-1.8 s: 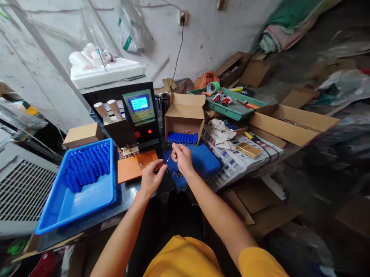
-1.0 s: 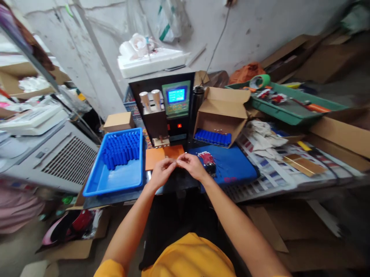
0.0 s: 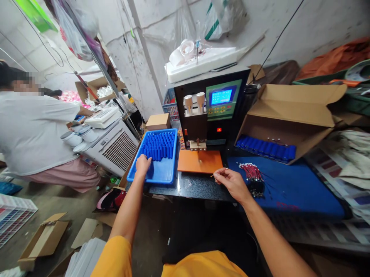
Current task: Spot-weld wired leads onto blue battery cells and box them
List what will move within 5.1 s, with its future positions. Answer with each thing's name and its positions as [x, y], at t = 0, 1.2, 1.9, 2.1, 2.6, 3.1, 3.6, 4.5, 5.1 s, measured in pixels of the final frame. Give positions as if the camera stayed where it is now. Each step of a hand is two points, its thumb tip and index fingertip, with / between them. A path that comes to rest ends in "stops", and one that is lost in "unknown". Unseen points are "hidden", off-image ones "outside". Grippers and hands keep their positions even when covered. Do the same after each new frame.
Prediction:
red and black wire lead: [214, 175] [205, 154] [200, 154] [201, 154] [200, 154] [200, 154] [200, 154] [205, 162] [201, 164]
blue battery cell: [148, 159] [196, 158] [196, 158] [196, 158] [195, 158] [195, 159] [195, 159] [200, 159] [200, 159]
left hand: [150, 157]/[148, 159] [202, 161]/[203, 158] [201, 161]/[202, 156] [201, 161]/[202, 156] [201, 161]/[202, 157] [201, 161]/[201, 156] [201, 161]/[201, 157] [196, 165]/[196, 163] [200, 167]/[199, 169]
right hand: [213, 172]/[214, 175] [206, 152]/[206, 155] [201, 152]/[201, 156] [201, 153]/[201, 156] [200, 152]/[200, 156] [201, 152]/[200, 156] [202, 154]/[202, 155] [207, 156]/[210, 163] [201, 165]/[201, 166]

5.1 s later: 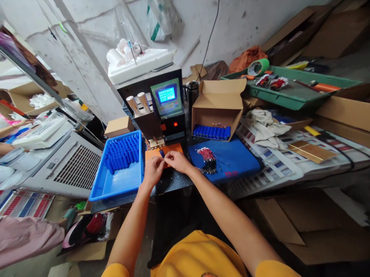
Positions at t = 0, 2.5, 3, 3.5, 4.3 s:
red and black wire lead: [164, 158] hidden hidden [162, 148] [167, 157]
blue battery cell: [162, 154] [160, 154] [162, 154] [160, 150] [171, 157]
left hand: [164, 161]/[164, 163] [162, 155]/[163, 152] [163, 155]/[164, 151] [163, 152]/[164, 152] [167, 160]/[166, 157]

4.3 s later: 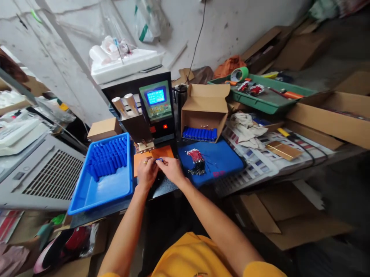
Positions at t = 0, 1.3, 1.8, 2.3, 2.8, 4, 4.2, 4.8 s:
blue battery cell: [160, 160] [212, 139] hidden hidden hidden hidden hidden hidden
red and black wire lead: hidden hidden hidden [184, 150] [192, 133] [159, 158] [158, 161] [156, 156]
left hand: [156, 163]/[155, 160] [159, 167]/[157, 164] [159, 166]/[157, 163] [158, 165]/[157, 163] [156, 164]/[156, 162] [159, 160]/[158, 163] [158, 163]/[158, 166] [122, 162]/[122, 151]
right hand: [156, 161]/[157, 167] [211, 143]/[210, 140] [192, 148]/[190, 150] [185, 148]/[183, 149] [191, 125]/[191, 129] [158, 158]/[160, 157] [156, 160]/[158, 162] [153, 157]/[156, 160]

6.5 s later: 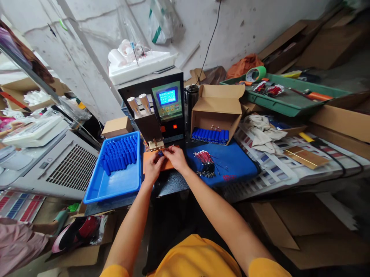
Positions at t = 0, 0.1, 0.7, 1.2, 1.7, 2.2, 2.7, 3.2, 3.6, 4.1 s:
red and black wire lead: [164, 149] [164, 149] [162, 150] [161, 150] [162, 151] [165, 155] [165, 159] [165, 159] [163, 160] [165, 157]
left hand: [164, 157]/[163, 152] [163, 156]/[163, 152] [163, 156]/[163, 151] [163, 156]/[164, 152] [163, 156]/[163, 151] [163, 156]/[163, 155] [157, 161]/[157, 157] [160, 163]/[161, 163] [164, 161]/[166, 163] [161, 162]/[161, 158]
right hand: [162, 150]/[163, 152] [161, 150]/[162, 152] [160, 150]/[160, 152] [160, 150]/[160, 152] [161, 151]/[161, 152] [163, 154]/[168, 159] [167, 152]/[171, 157] [164, 155]/[167, 159] [161, 159]/[164, 161] [161, 155]/[166, 156]

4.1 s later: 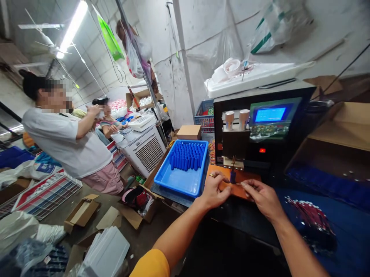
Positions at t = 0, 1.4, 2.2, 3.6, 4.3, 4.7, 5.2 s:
red and black wire lead: [238, 184] [246, 180] hidden [233, 177] [233, 185] [232, 187] hidden
blue battery cell: [233, 176] [229, 178] [227, 178] [229, 178] [238, 186] [237, 189] [311, 195]
left hand: [230, 188]/[230, 183] [235, 182]/[234, 181] [232, 182]/[234, 177] [232, 182]/[234, 179] [233, 187]/[234, 182] [233, 189]/[234, 183] [240, 197]/[239, 189]
right hand: [238, 180]/[240, 184] [246, 178]/[248, 186] unknown

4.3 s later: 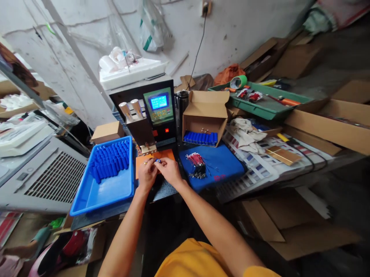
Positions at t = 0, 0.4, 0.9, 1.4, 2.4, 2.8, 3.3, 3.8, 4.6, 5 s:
blue battery cell: [158, 162] [159, 164] [191, 146] [210, 140] hidden hidden hidden hidden hidden hidden
red and black wire lead: hidden hidden hidden hidden [188, 156] [186, 153] [195, 140] [170, 158] [155, 166] [154, 164]
left hand: [156, 164]/[156, 159] [156, 165]/[156, 160] [161, 169]/[159, 163] [162, 169]/[161, 164] [160, 167]/[159, 164] [159, 166]/[159, 164] [160, 167]/[159, 164] [168, 166]/[168, 165] [157, 165]/[159, 164] [153, 168]/[156, 167]
right hand: [155, 162]/[156, 163] [155, 165]/[157, 166] [192, 151]/[190, 146] [211, 141]/[208, 140] [187, 154]/[187, 155] [185, 151]/[185, 153] [194, 135]/[193, 137] [168, 146]/[168, 150] [151, 166]/[151, 165] [150, 164]/[154, 164]

